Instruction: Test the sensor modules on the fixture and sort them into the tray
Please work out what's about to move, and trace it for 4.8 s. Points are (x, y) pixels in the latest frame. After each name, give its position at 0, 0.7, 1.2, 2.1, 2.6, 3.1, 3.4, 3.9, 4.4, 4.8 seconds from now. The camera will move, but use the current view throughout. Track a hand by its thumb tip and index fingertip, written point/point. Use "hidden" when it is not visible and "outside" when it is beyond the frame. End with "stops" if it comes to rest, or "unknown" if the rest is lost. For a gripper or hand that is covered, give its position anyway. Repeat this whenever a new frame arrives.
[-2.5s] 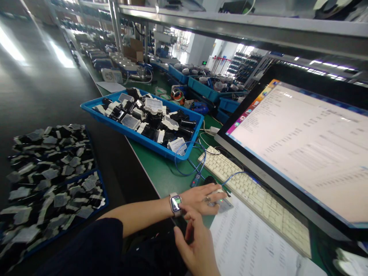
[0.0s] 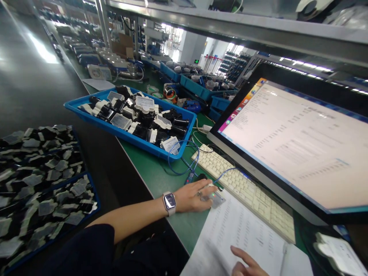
blue test probe with cable: (190, 177) (190, 177) (195, 175) (214, 175) (214, 179) (213, 182) (213, 183) (213, 184) (212, 185) (212, 187)
left hand: (209, 206)/(210, 203) (209, 212)/(210, 193) (193, 179)/(192, 176) (211, 181)/(211, 168) (209, 181)/(213, 168) (208, 184)/(211, 171) (208, 184)/(212, 171) (207, 184)/(211, 174) (206, 187)/(208, 174) (205, 187)/(208, 176)

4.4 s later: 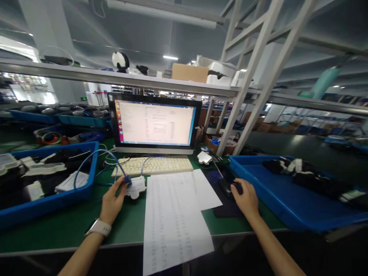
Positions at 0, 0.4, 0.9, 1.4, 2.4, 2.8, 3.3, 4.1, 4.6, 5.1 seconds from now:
blue test probe with cable: (127, 180) (128, 182) (128, 182) (129, 183) (128, 182) (129, 182) (129, 183) (113, 187) (119, 193) (119, 193)
left hand: (128, 186)/(126, 177) (127, 188)/(126, 178) (126, 188)/(127, 178) (126, 187)/(127, 179) (126, 188)/(128, 179) (126, 188)/(127, 179) (125, 187)/(128, 179) (114, 185)/(109, 179) (145, 226)/(151, 216) (150, 234)/(156, 223)
right hand: (233, 186)/(234, 183) (224, 190)/(225, 182) (223, 190)/(222, 182) (223, 190)/(222, 182) (223, 190)/(222, 182) (223, 190)/(222, 182) (223, 190)/(222, 182) (221, 188)/(223, 181) (191, 179)/(196, 183) (185, 180)/(186, 181)

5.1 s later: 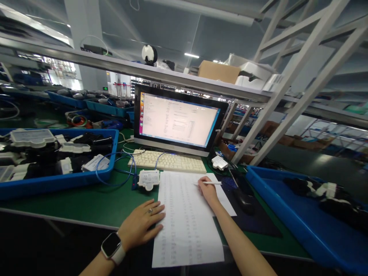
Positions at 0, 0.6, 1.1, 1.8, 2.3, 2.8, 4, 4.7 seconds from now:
white pen: (210, 183) (209, 184) (209, 184) (209, 184) (215, 184) (221, 185) (225, 184) (214, 184)
right hand: (199, 181)/(199, 183) (199, 184)/(203, 188) (199, 184)/(203, 188) (200, 183)/(204, 188) (204, 182)/(207, 187) (208, 179)/(211, 186) (212, 180)/(214, 186) (205, 183)/(208, 188)

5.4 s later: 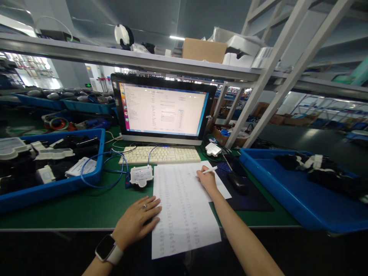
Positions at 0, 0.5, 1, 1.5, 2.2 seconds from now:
left hand: (157, 220)/(163, 209) (157, 220)/(163, 209) (157, 219)/(163, 209) (157, 219)/(163, 210) (146, 194)/(146, 178)
right hand: (199, 172)/(202, 176) (200, 172)/(203, 175) (200, 172)/(204, 175) (200, 172)/(204, 175) (212, 178)/(215, 174)

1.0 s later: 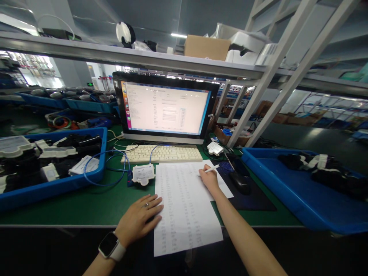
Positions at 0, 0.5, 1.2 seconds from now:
white pen: (210, 169) (211, 170) (205, 175)
left hand: (159, 218)/(165, 208) (159, 218)/(165, 208) (148, 192)/(148, 176)
right hand: (202, 171)/(206, 174) (202, 171)/(206, 174) (214, 177)/(217, 173)

